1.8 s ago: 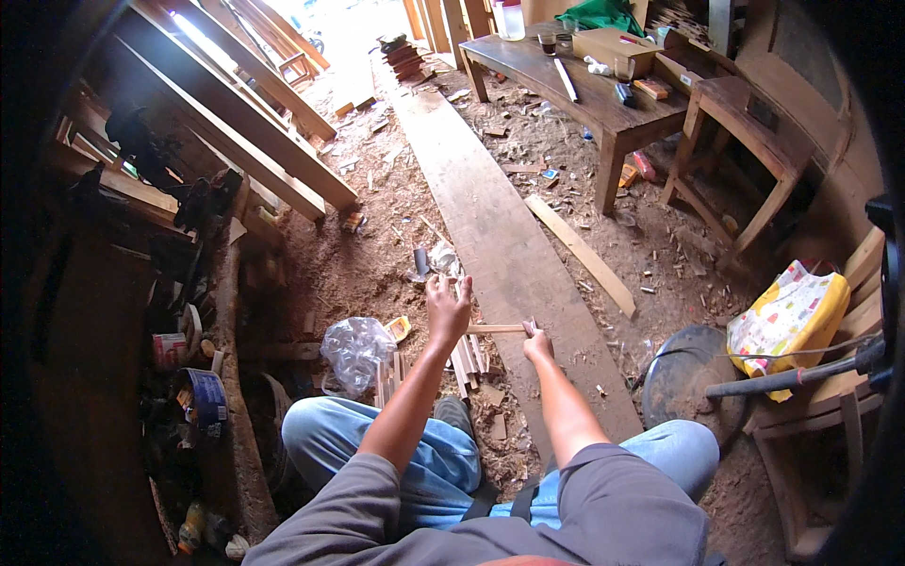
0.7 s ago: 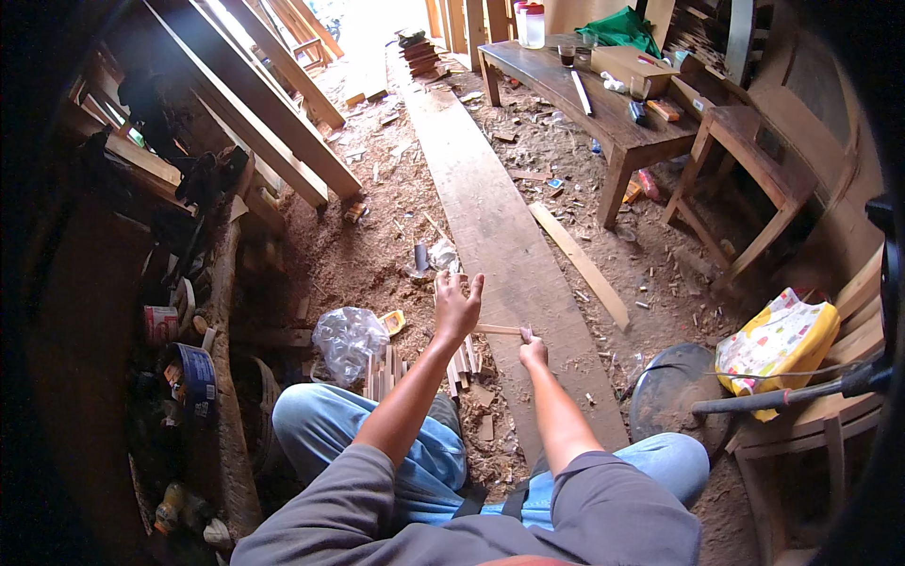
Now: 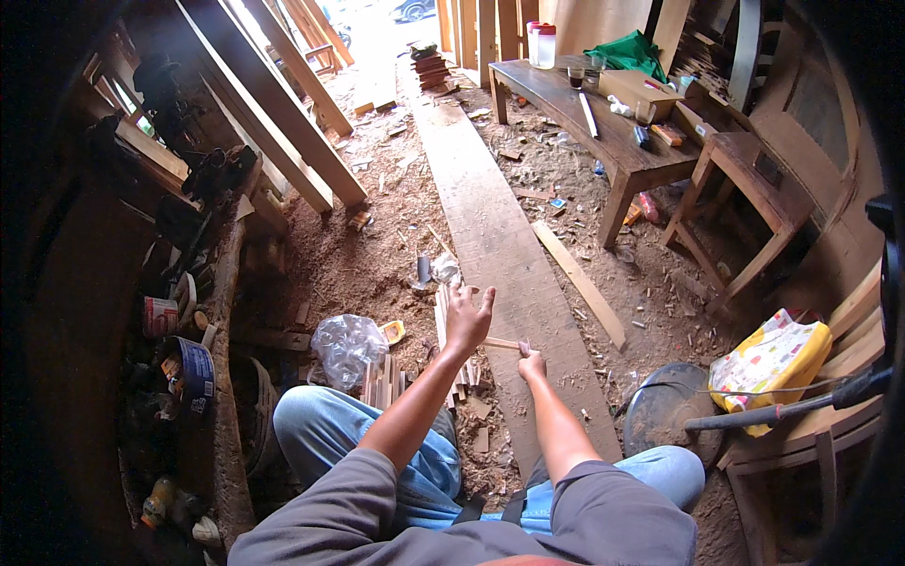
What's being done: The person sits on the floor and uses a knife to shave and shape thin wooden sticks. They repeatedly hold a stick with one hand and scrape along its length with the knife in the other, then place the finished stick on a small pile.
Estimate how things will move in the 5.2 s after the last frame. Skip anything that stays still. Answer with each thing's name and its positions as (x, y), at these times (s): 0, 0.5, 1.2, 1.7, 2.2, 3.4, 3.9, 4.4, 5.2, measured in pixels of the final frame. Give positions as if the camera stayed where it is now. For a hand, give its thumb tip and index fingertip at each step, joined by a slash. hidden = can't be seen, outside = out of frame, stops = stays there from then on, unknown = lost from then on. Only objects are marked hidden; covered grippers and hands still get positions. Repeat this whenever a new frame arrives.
right hand: (525, 359)/(522, 346) (521, 351)/(522, 351) (520, 346)/(521, 348) (516, 339)/(518, 340) (515, 336)/(518, 342) (495, 339)/(498, 334) (493, 336)/(495, 335) (499, 340)/(500, 336) (505, 343)/(510, 340)

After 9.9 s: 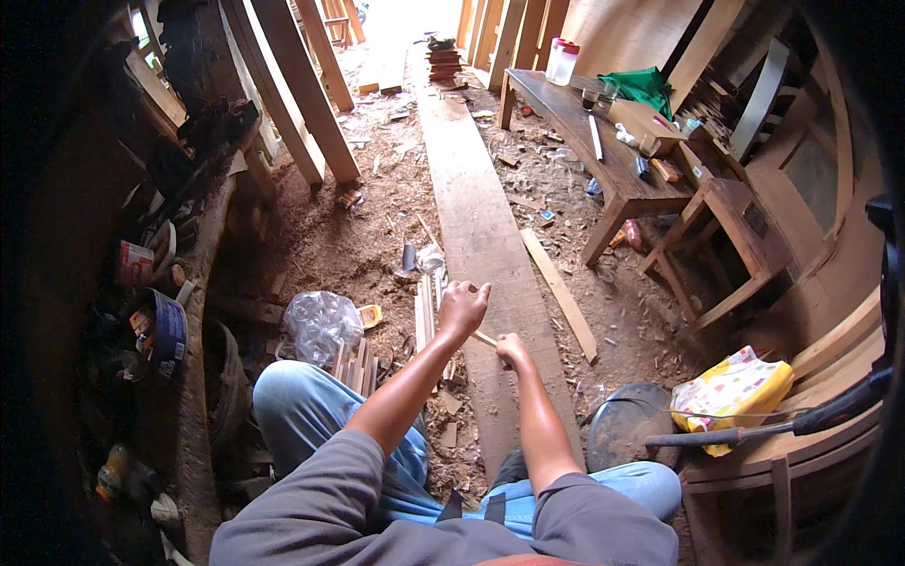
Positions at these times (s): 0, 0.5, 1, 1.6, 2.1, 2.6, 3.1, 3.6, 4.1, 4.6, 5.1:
thin wooden stick: (482, 337) (479, 337) (478, 337) (475, 341) (452, 347) (375, 298) (374, 368) (402, 378) (378, 360) (367, 375) (367, 375)
folded brown sandpaper: hidden hidden hidden hidden (646, 284) (640, 340) stops
left hand: (488, 287)/(472, 293) (489, 289)/(474, 295) (487, 290)/(472, 296) (480, 297)/(464, 302) (438, 338)/(439, 341) (371, 318)/(373, 324) (352, 387)/(343, 379) (391, 383)/(388, 379) (379, 373)/(371, 369) (393, 368)/(383, 353) (437, 383)/(429, 374)
right hand: (497, 346)/(494, 346) (489, 343)/(486, 339) (489, 347)/(487, 345) (507, 355)/(507, 350) (647, 300)/(647, 291) (644, 356)/(632, 345) (643, 352)/(631, 337) (645, 355)/(635, 339) stops

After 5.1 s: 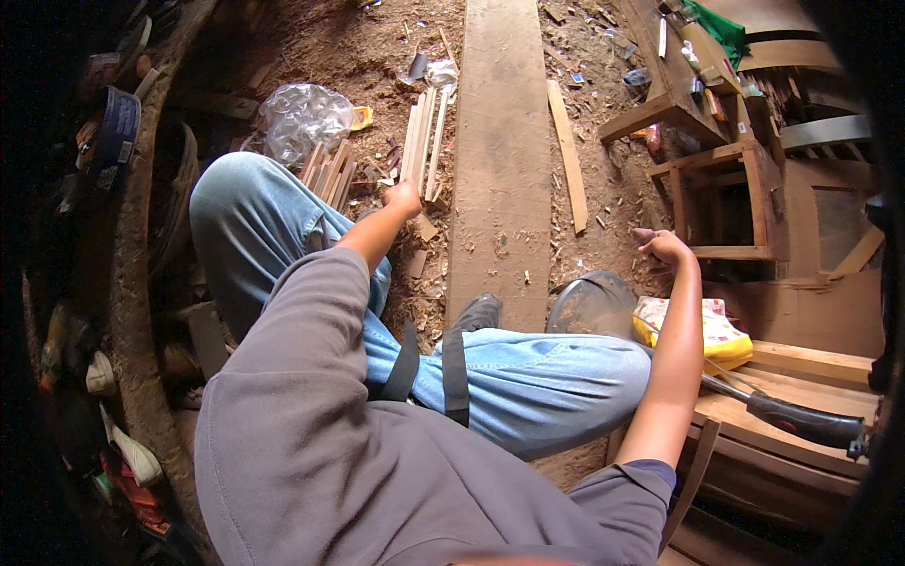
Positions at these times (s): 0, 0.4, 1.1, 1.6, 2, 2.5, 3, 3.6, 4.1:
thin wooden stick: (413, 147) (411, 146) (421, 143) (421, 147) (422, 146) (426, 142) (421, 131) (436, 124) (440, 121)
left hand: (413, 205)/(406, 194) (418, 198)/(408, 195) (436, 200)/(422, 195) (445, 207)/(431, 208) (445, 204)/(434, 208) (444, 191)/(444, 196) (441, 165)/(433, 167) (433, 152)/(430, 156) (433, 157)/(432, 164)

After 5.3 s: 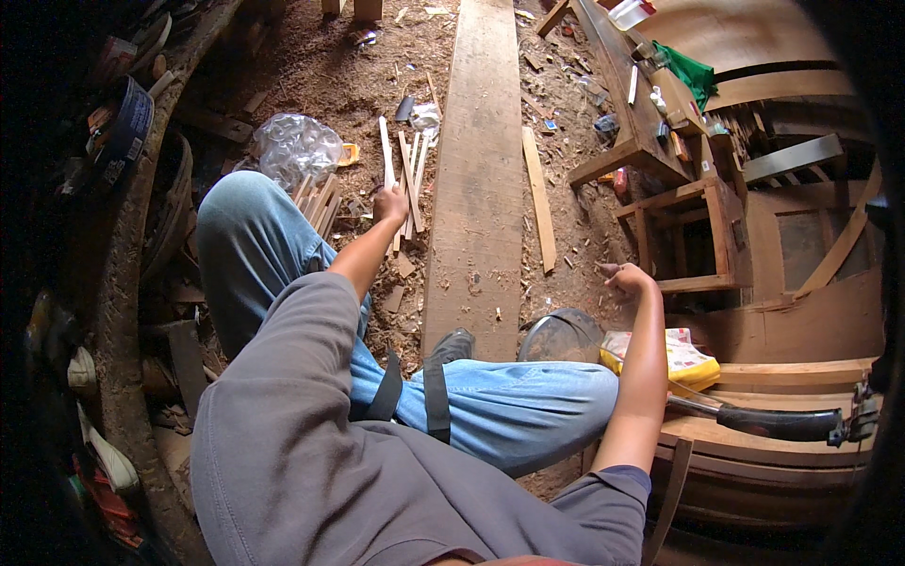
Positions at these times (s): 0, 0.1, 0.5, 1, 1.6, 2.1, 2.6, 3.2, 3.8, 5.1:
thin wooden stick: (387, 160) (393, 155) (397, 141) (465, 155) (491, 182) (498, 195) (492, 202) (515, 157) (521, 199) (522, 227)
folded brown sandpaper: (607, 270) (606, 269) (608, 270) (607, 269) (605, 267) (604, 265) (602, 265) (609, 231) (611, 148) (628, 158)
left hand: (394, 184)/(393, 195) (396, 183)/(394, 193) (404, 170)/(398, 177) (449, 174)/(442, 173) (495, 181)/(489, 176) (516, 185)/(509, 181) (506, 188)/(493, 185) (523, 119)/(518, 126) (562, 127)/(566, 152) (585, 182)/(602, 193)
right hand: (607, 287)/(601, 270) (606, 287)/(600, 270) (605, 286)/(599, 269) (604, 287)/(597, 268) (603, 284)/(595, 266) (605, 283)/(594, 264) (602, 277)/(595, 271) (605, 249)/(601, 222) (595, 185)/(603, 141) (625, 189)/(625, 156)

